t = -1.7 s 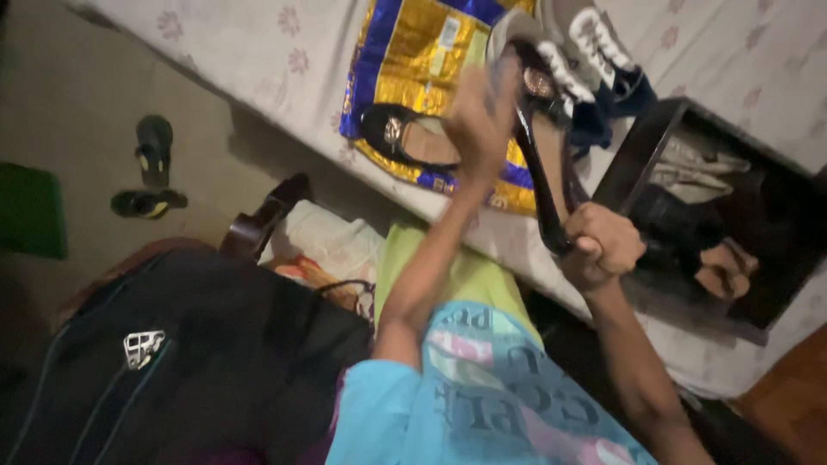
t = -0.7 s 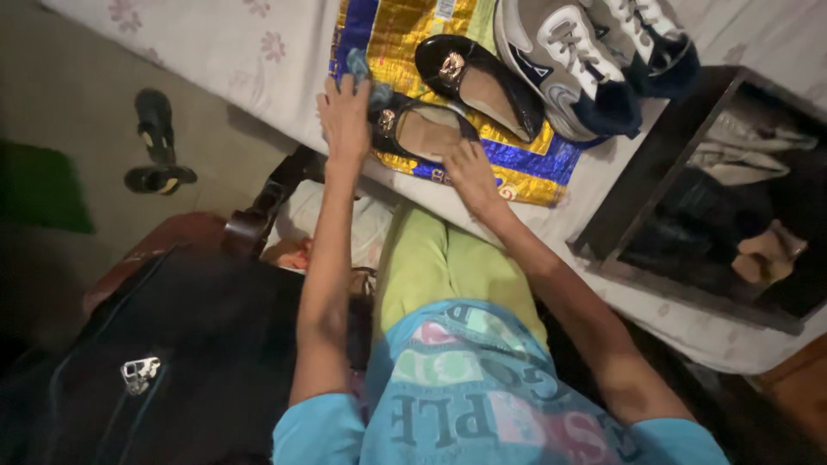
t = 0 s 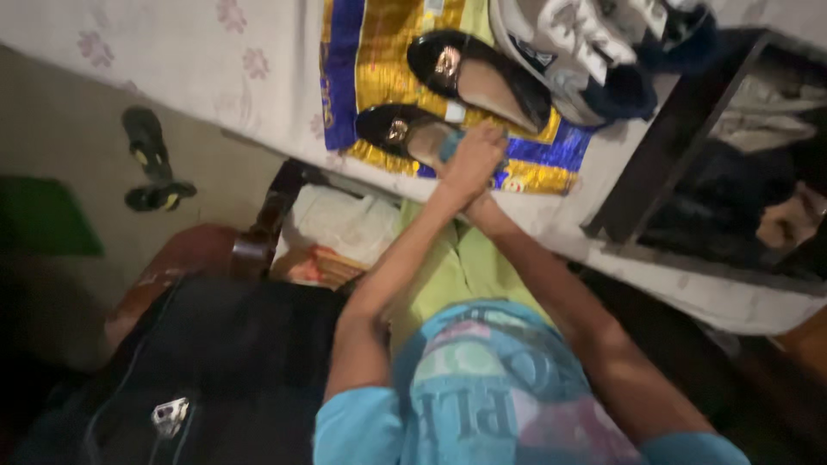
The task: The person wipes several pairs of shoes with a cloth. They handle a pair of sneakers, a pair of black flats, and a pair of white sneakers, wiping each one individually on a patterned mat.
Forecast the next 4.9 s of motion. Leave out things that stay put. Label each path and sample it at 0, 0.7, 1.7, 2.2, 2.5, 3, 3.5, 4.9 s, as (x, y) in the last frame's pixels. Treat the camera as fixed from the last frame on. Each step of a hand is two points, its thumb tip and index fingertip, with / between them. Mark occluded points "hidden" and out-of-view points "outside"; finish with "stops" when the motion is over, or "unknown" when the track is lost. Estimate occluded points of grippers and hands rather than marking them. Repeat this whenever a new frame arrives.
blue patterned cloth: (459, 146) (379, 37) (393, 85) (426, 30) (413, 78) (408, 18) (499, 34) (352, 40)
black flat with gold buckle: (481, 80) (481, 80) (470, 67) (478, 61) (477, 74) (468, 63) (454, 63) (450, 57)
black flat with gold buckle: (420, 137) (439, 111) (430, 104) (436, 100) (439, 111) (426, 106) (420, 109) (413, 98)
left hand: (485, 139)/(489, 131) (403, 93)/(389, 50) (406, 112)/(413, 88) (436, 77)/(443, 52) (427, 106)/(435, 82) (424, 73)/(428, 43) (490, 51)/(500, 32) (390, 92)/(374, 56)
right hand: (438, 163)/(451, 146) (464, 161)/(458, 141) (464, 94)/(465, 82) (469, 98)/(469, 82) (472, 99)/(472, 80) (465, 102)/(460, 84) (459, 113)/(453, 93) (455, 92)/(446, 76)

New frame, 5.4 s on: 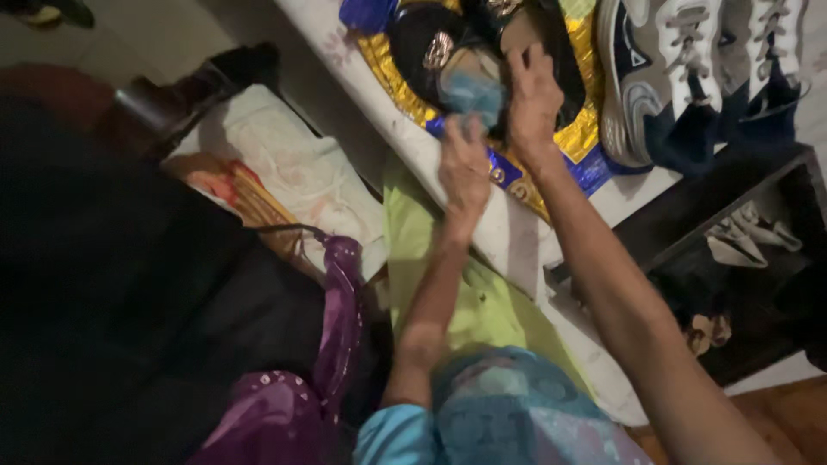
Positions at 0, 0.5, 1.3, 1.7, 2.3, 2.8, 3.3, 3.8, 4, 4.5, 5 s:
blue patterned cloth: (473, 97) (468, 85) (427, 102) (392, 18) (397, 78) (449, 86) (469, 74) (528, 16) (451, 84) (516, 22) (506, 38)
black flat with gold buckle: (530, 45) (526, 50) (531, 40) (532, 35) (521, 53) (540, 61) (514, 82) (524, 86) (512, 81) (542, 80) (532, 81)
black flat with gold buckle: (452, 71) (452, 75) (467, 69) (468, 75) (464, 98) (493, 107) (475, 124) (476, 132) (475, 127) (498, 127) (491, 129)
left hand: (462, 112)/(452, 87) (468, 125)/(452, 105) (427, 132)/(424, 100) (454, 34)/(461, 2) (413, 98)/(419, 56) (451, 94)/(467, 63) (474, 89)/(487, 65) (509, 61)/(533, 29) (468, 98)/(480, 78) (515, 61)/(538, 34) (499, 87)/(522, 56)
right hand: (517, 74)/(510, 44) (504, 74)/(503, 49) (509, 70)/(507, 46) (511, 75)/(509, 48) (501, 84)/(512, 65) (504, 84)/(517, 73) (484, 102)/(502, 92) (489, 109)/(506, 93) (488, 101)/(508, 89) (502, 105)/(516, 94) (497, 110)/(514, 96)

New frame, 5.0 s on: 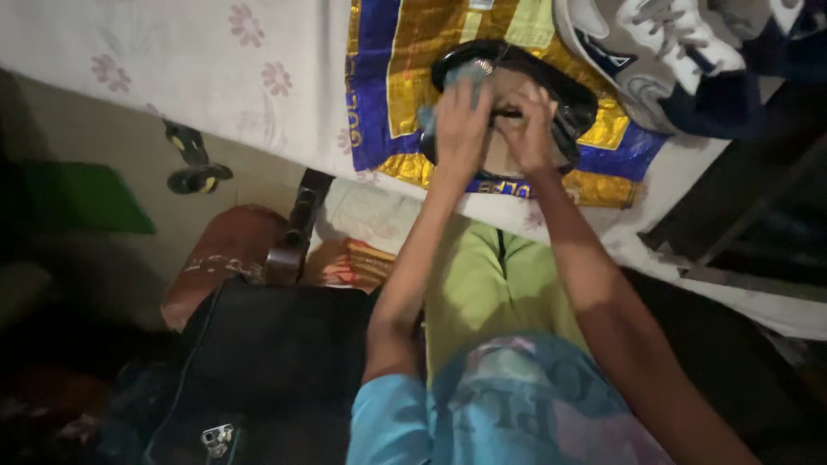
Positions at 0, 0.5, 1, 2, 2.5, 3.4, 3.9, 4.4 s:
blue patterned cloth: (459, 85) (446, 160) (544, 98) (442, 123) (478, 153) (466, 203) (452, 145) (427, 113)
black flat with gold buckle: (514, 88) (520, 93) (501, 97) (546, 99) (591, 140) (602, 117) (589, 111) (548, 121)
black flat with gold buckle: (498, 146) (501, 149) (483, 157) (503, 153) (513, 193) (526, 156) (512, 152) (496, 154)
left hand: (474, 122)/(479, 91) (463, 173)/(470, 147) (549, 114)/(559, 96) (445, 162)/(456, 122) (477, 163)/(481, 144) (467, 218)/(462, 193) (464, 190)/(456, 162) (453, 182)/(447, 156)
right hand: (495, 127)/(503, 110) (497, 124)/(505, 107) (488, 136)/(498, 110) (516, 129)/(521, 102) (554, 165)/(578, 148) (551, 134)/(571, 118) (550, 125)/(571, 106) (525, 130)/(537, 117)

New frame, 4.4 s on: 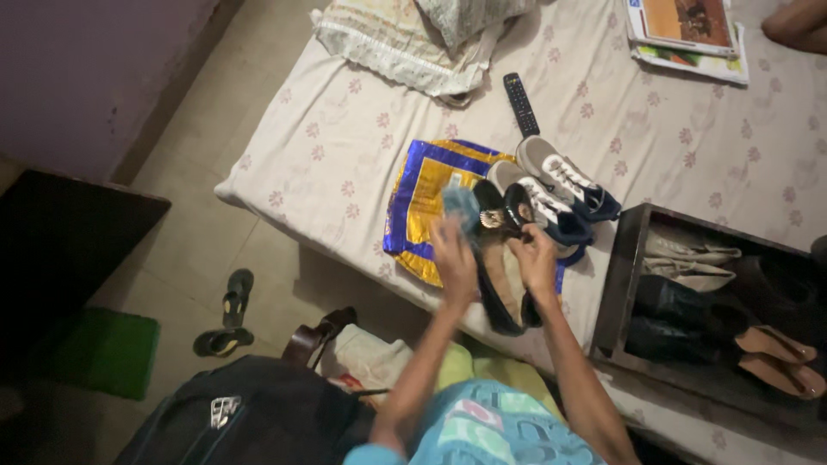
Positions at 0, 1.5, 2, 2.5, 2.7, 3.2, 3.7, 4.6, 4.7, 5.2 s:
blue patterned cloth: (460, 208) (472, 248) (469, 280) (474, 254) (492, 231) (473, 263) (485, 228) (508, 231) (548, 276) (533, 270)
black flat with gold buckle: (527, 239) (506, 232) (509, 236) (514, 225) (518, 224) (514, 233) (521, 245) (512, 258) (512, 255) (506, 249)
black flat with gold buckle: (498, 258) (495, 263) (497, 261) (497, 243) (498, 246) (498, 253) (502, 271) (496, 283) (499, 284) (495, 274)
left hand: (470, 254)/(468, 231) (468, 267)/(475, 250) (466, 297)/(472, 282) (474, 270)/(479, 254) (491, 250)/(496, 230) (480, 267)/(484, 252) (473, 253)/(482, 232) (505, 254)/(510, 242) (532, 273)/(538, 262) (516, 259)/(517, 253)
right hand: (515, 243)/(521, 237) (495, 272)/(491, 255) (503, 268)/(503, 258) (506, 255)/(509, 250) (507, 257)/(508, 251) (507, 263)/(508, 255) (504, 278)/(501, 266) (495, 286)/(501, 274) (498, 286)/(500, 275) (501, 282)/(502, 271)

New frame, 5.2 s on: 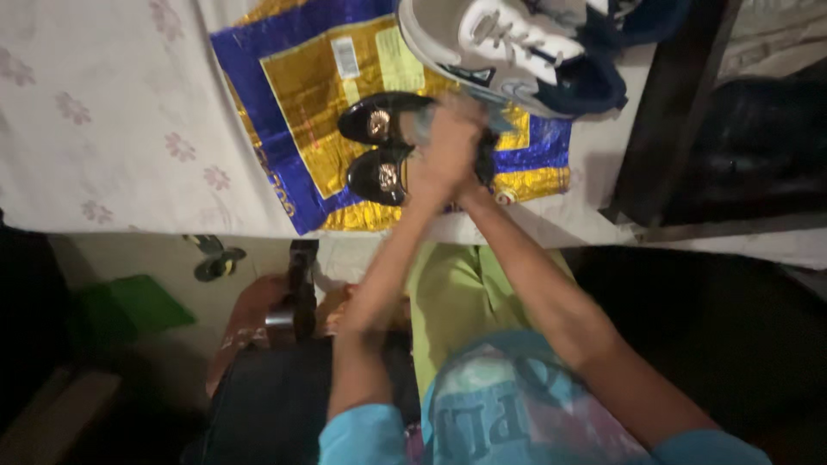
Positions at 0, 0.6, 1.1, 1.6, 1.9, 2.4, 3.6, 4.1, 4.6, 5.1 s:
blue patterned cloth: (463, 119) (362, 103) (390, 167) (374, 126) (398, 176) (327, 168) (388, 138) (410, 79) (492, 77) (381, 29)
black flat with gold buckle: (413, 123) (409, 115) (383, 122) (388, 120) (391, 116) (313, 57) (321, 72) stops
black flat with gold buckle: (408, 176) (394, 170) (364, 173) (375, 176) (372, 175) (235, 128) (248, 115) stops
grey, white and navy sneaker: (510, 52) (510, 52) (510, 52) (510, 52) (510, 52) (510, 52) (466, 56) (458, 164) (426, 149) (440, 152)
grey, white and navy sneaker: (614, 18) (614, 18) (614, 18) (614, 18) (614, 18) (614, 18) outside (486, 100) (460, 84) (474, 89)
left hand: (436, 115)/(436, 100) (377, 163)/(368, 127) (400, 176)/(394, 153) (392, 150)/(385, 128) (401, 193)/(398, 170) (323, 199)/(311, 180) (382, 155)/(361, 132) (434, 107)/(425, 84) (468, 89)/(473, 67) (411, 52)/(403, 27)
right hand: (428, 148)/(425, 132) (422, 140)/(415, 128) (424, 132)/(420, 119) (430, 133)/(420, 116) (430, 121)/(426, 106) (375, 57)/(379, 35) (535, 72)/(560, 23) (514, 151)/(517, 109) (498, 124)/(496, 90) (500, 121)/(496, 93)

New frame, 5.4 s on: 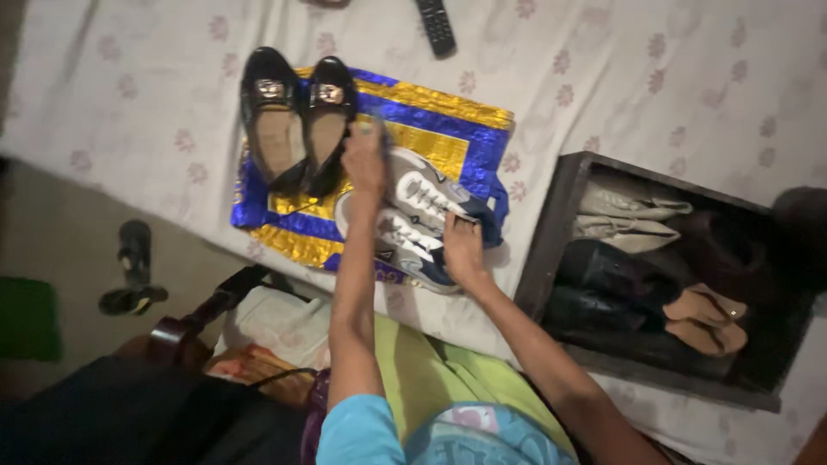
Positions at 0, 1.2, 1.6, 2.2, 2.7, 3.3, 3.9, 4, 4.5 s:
blue patterned cloth: (376, 136) (455, 189) (464, 187) (386, 174) (426, 229) (437, 232) (361, 189) (417, 222) (443, 263)
grey, white and navy sneaker: (401, 242) (397, 237) (398, 241) (411, 244) (407, 248) (405, 230) (415, 222) (413, 212) (410, 220)
grey, white and navy sneaker: (437, 196) (427, 192) (428, 192) (440, 197) (444, 204) (447, 190) (461, 188) (462, 181) (460, 191)
left hand: (403, 163)/(407, 145) (437, 171)/(437, 170) (444, 174)/(447, 165) (394, 211)/(398, 192) (410, 238)/(410, 219) (416, 230)/(410, 223) (381, 222)/(380, 217) (406, 239)/(404, 229) (423, 258)/(417, 241)
right hand: (453, 237)/(454, 215) (451, 239)/(451, 214) (453, 236)/(454, 214) (462, 238)/(460, 216) (464, 240)/(467, 216) (465, 238)/(469, 211) (463, 244)/(477, 216) stops

